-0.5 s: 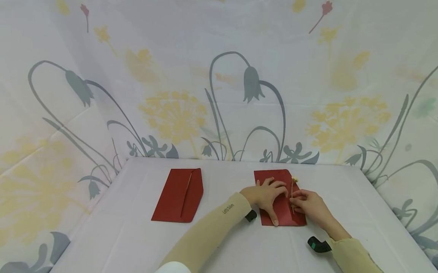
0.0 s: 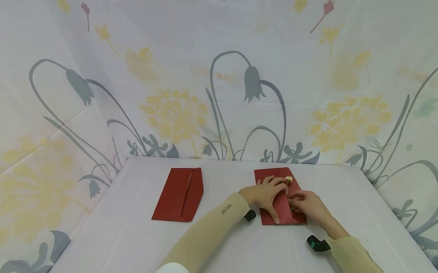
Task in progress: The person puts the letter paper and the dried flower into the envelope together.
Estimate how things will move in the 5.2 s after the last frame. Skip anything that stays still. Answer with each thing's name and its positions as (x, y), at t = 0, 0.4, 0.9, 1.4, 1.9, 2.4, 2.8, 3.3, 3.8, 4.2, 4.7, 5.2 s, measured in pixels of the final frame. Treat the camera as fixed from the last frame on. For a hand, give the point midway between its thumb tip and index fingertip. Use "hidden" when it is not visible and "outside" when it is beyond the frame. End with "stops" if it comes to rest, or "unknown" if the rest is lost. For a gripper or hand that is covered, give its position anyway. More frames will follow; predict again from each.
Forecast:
yellow dried flower: (289, 193) (288, 193) (287, 193) (288, 197) (292, 201) (290, 202) (292, 205) (293, 208) hidden hidden hidden hidden
right hand: (289, 199) (287, 200) (288, 196) (292, 203) (302, 206) (290, 200) (290, 198) (297, 208) (293, 209) (293, 211) (293, 211) (295, 207)

